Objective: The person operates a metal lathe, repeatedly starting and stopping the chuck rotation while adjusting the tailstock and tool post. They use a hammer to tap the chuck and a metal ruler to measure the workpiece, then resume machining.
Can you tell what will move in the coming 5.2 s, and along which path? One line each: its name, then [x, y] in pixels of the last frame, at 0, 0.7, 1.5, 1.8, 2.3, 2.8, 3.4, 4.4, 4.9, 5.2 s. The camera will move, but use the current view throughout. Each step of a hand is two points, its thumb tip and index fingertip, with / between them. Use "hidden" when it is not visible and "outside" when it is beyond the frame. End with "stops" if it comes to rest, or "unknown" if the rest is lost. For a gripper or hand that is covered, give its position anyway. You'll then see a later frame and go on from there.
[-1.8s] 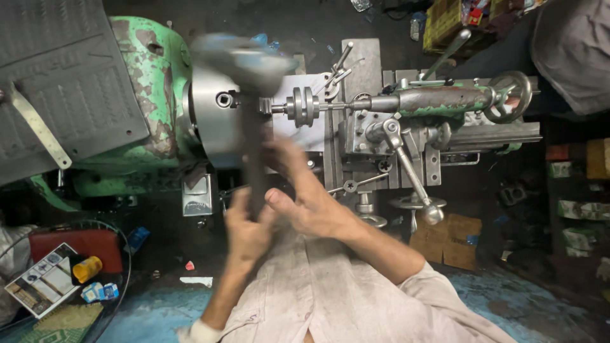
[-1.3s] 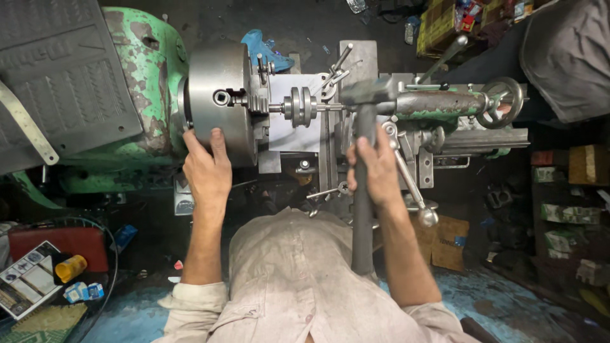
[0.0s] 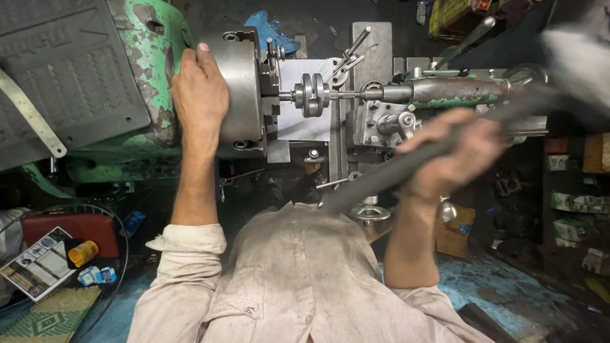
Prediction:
sledge hammer with dark handle: [477, 126] [307, 122] [78, 95] [85, 114] stops
left hand: [202, 44]/[204, 61] [315, 199]/[300, 167] [119, 163]/[65, 144] [207, 192]/[185, 182] [190, 181]/[175, 183] [209, 190]/[176, 181] [212, 191]/[175, 180] [217, 186]/[181, 180] stops
right hand: [475, 131]/[469, 111] [328, 156]/[338, 102] [554, 75]/[547, 68] [546, 68]/[537, 69] [542, 69]/[535, 73] [544, 68]/[536, 71] [546, 70]/[537, 71] [529, 63]/[538, 51] [438, 54]/[432, 57] [372, 73]/[379, 79]

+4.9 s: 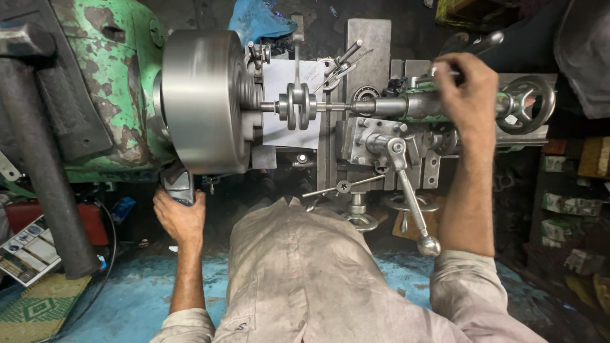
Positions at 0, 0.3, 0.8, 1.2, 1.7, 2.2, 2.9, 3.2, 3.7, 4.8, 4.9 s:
right hand: [438, 66]/[432, 66] [366, 79]/[374, 84] [361, 83]/[377, 83] [362, 82]/[377, 83] [360, 81]/[376, 84] [359, 80]/[370, 84] [483, 63]/[476, 66] [477, 89]/[473, 78] [474, 88]/[463, 87] [467, 89]/[459, 89] [467, 91]/[457, 90]

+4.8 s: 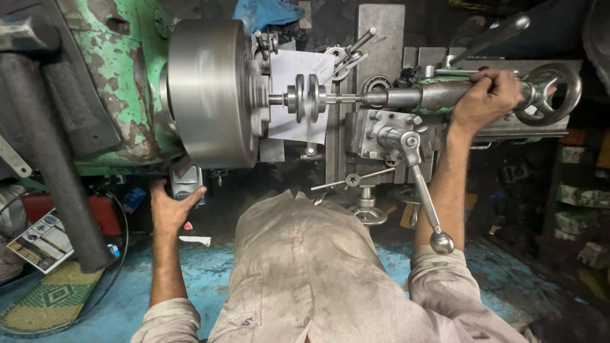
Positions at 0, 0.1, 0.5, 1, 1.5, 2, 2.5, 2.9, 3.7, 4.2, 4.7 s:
round steel lathe chuck: [212, 94] [212, 94] [212, 94] [212, 94] [212, 94] [223, 101] [217, 97] stops
left hand: [204, 186]/[164, 174] [204, 185]/[164, 175] [208, 183]/[171, 177] [209, 181]/[168, 174] [206, 181]/[171, 173] [204, 70]/[195, 37] [192, 12]/[199, 16] [185, 27]/[198, 18] [180, 32]/[181, 1] [180, 30]/[186, 5] [178, 25]/[187, 8]

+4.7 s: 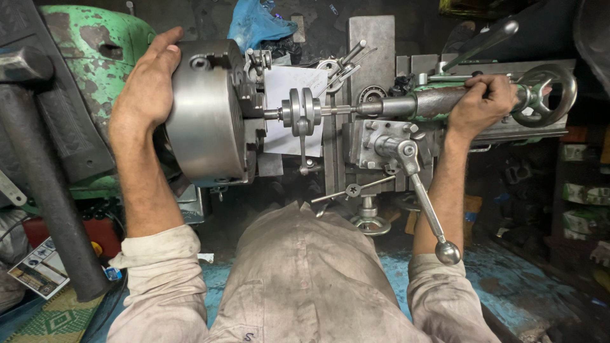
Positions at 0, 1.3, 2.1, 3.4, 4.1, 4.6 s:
left hand: [168, 47]/[177, 30] [214, 199]/[192, 196] [205, 207]/[162, 195] [184, 66]/[181, 37] [178, 62]/[185, 41] [178, 61]/[185, 40]
right hand: [485, 79]/[472, 80] [482, 86]/[472, 84] [487, 81]/[472, 86] [493, 90]/[478, 94] stops

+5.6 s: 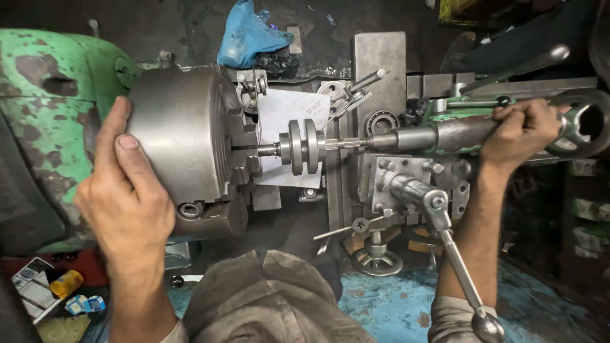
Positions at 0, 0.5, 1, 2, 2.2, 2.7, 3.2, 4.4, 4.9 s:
sledge hammer with dark handle: outside outside outside outside outside [171, 248] [395, 204] outside [351, 226]
flat metal strip (ruler): hidden hidden outside outside outside outside outside [294, 191] [280, 204]
round steel lathe chuck: [186, 151] [192, 150] [193, 170] stops
left hand: [118, 141]/[118, 108] [120, 67]/[123, 68] [159, 151]/[115, 128] [201, 244]/[159, 227] [170, 269]/[141, 252] outside outside [273, 228]/[273, 221] [257, 242]/[257, 234]
right hand: [522, 113]/[502, 115] [515, 107]/[498, 114] [501, 128]/[517, 111] [30, 283]/[69, 242] [2, 319]/[48, 273] outside/[222, 301] [363, 242]/[388, 208] outside [338, 215]/[339, 203]

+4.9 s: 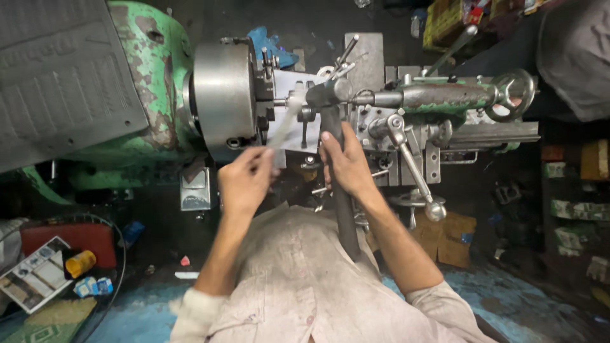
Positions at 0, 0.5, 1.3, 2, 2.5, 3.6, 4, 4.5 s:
sledge hammer with dark handle: [336, 152] [211, 102] [118, 109] stops
flat metal strip (ruler): [286, 124] [54, 109] [64, 116] stops
round steel lathe chuck: [226, 99] [226, 99] [226, 99] [226, 99] [226, 99] [226, 99] [226, 99] [238, 91]
left hand: [269, 152]/[269, 150] [56, 143]/[47, 132] [64, 175]/[60, 169] [211, 180]/[183, 170] [201, 182]/[183, 181] [191, 182]/[175, 182] [218, 193]/[179, 181] [223, 113]/[223, 87]
right hand: [326, 138]/[327, 135] [192, 109]/[177, 43] [305, 152]/[300, 131] [533, 83]/[527, 83] [521, 79]/[544, 75] [459, 80]/[450, 79] stops

